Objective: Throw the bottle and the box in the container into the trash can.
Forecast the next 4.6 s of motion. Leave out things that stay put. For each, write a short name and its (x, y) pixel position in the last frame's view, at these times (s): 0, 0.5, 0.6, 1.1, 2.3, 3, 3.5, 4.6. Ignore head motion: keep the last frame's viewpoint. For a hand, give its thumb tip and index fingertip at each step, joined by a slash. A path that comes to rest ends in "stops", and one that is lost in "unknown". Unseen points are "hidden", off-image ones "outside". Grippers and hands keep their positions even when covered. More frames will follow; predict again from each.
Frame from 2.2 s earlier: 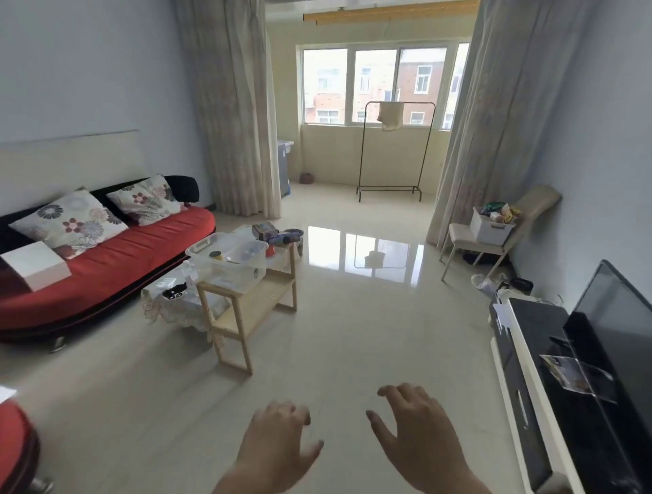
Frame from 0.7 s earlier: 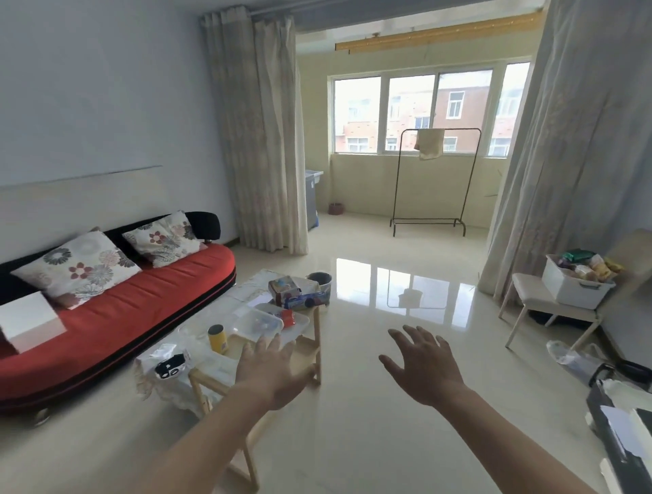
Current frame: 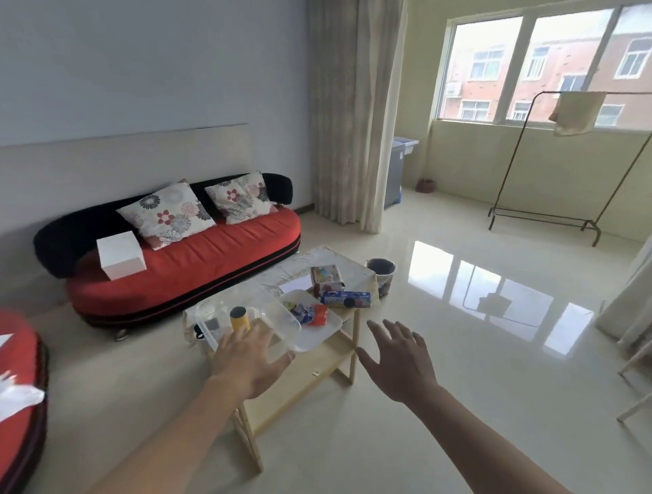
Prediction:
yellow can with dark lid: (239, 319) (239, 319) (239, 319) (239, 319) (239, 319) (239, 320) (241, 322) (264, 263)
small white snack packet: hidden hidden hidden (248, 320) hidden (235, 365) (238, 364) (239, 278)
left hand: (293, 349)/(274, 326) (289, 303)/(273, 294) (284, 292)/(269, 285) (255, 284)/(240, 278) (245, 330)/(226, 329) (246, 355)/(231, 346) (244, 359)/(235, 344) (244, 285)/(240, 264)
right hand: (358, 346)/(369, 321) (326, 300)/(331, 284) (316, 293)/(320, 276) (273, 277)/(271, 264) (243, 306)/(234, 297) (240, 320)/(230, 310) (247, 320)/(234, 314) (268, 260)/(262, 245)

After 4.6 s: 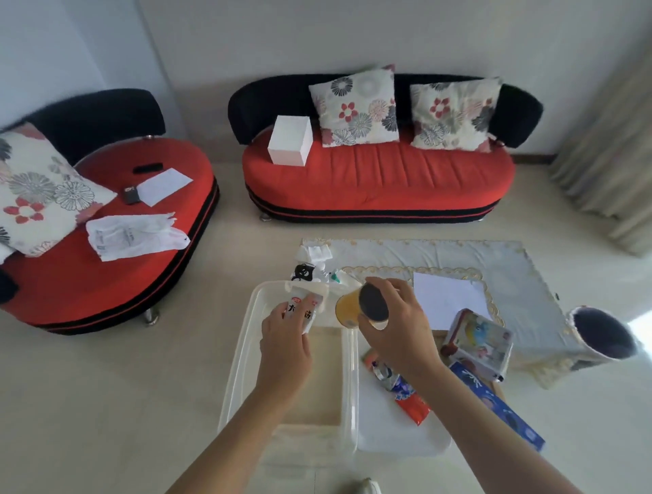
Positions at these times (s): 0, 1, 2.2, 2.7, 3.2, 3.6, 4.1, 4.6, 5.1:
yellow can with dark lid: (361, 307) outside outside outside outside outside (617, 340) (576, 340) (576, 340)
small white snack packet: (303, 311) (608, 428) outside outside outside outside outside (649, 308) (649, 308)
left hand: (298, 334)/(312, 294) (590, 448)/(634, 414) outside outside outside outside outside (650, 312)/(628, 294) outside
right hand: (361, 320)/(368, 281) outside outside outside outside outside outside outside outside

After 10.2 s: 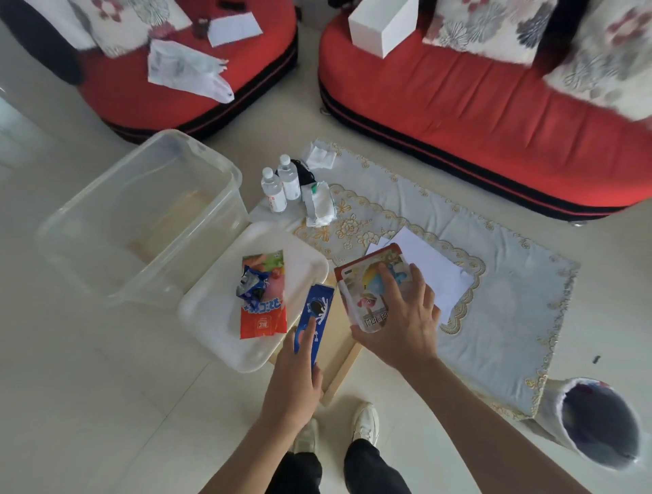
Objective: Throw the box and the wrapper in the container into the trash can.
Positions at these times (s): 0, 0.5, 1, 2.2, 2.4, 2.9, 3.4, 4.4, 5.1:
long blue Oreo box: (313, 323) (370, 293) (575, 406) outside outside outside outside (582, 415) (592, 424)
colorful cartoon-printed box: (374, 287) (531, 346) outside outside outside outside outside outside outside
left hand: (323, 358)/(311, 314) (359, 340)/(371, 284) (554, 483)/(630, 430) outside outside outside outside outside/(640, 395) outside
right hand: (351, 328)/(384, 268) (476, 391)/(572, 332) outside outside outside outside outside outside outside

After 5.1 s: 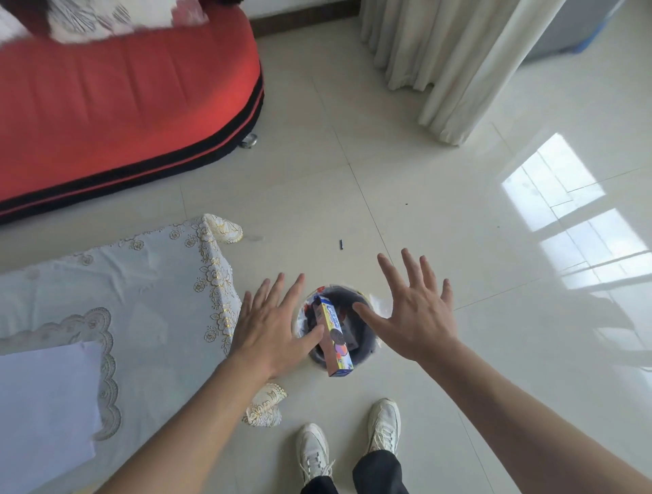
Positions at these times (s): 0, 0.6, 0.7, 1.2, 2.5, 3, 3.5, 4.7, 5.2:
left hand: (321, 325)/(300, 269) (371, 443)/(309, 254) outside/(298, 274) unknown
right hand: (358, 301)/(384, 250) (503, 422)/(571, 232) outside unknown

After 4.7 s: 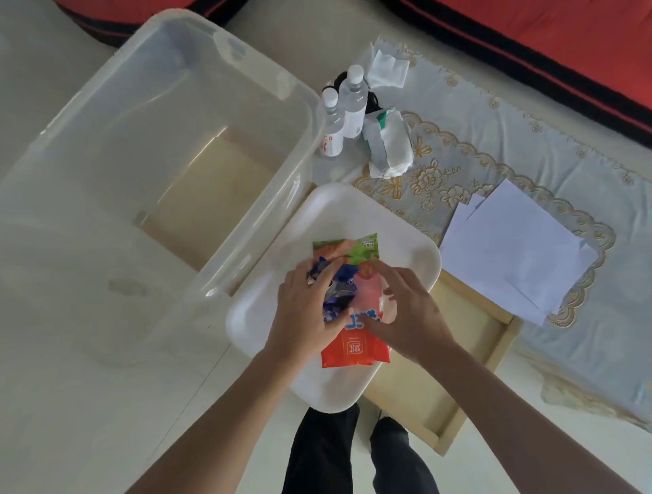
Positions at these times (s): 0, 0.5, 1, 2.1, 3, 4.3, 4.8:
crumpled blue wrapper: (336, 285) (330, 286) (342, 295) hidden hidden outside outside
red and green sausage wrapper: (359, 303) (356, 304) (409, 306) hidden hidden outside outside
right hand: (362, 319)/(372, 262) (367, 323)/(362, 279) (426, 333)/(430, 273) unknown

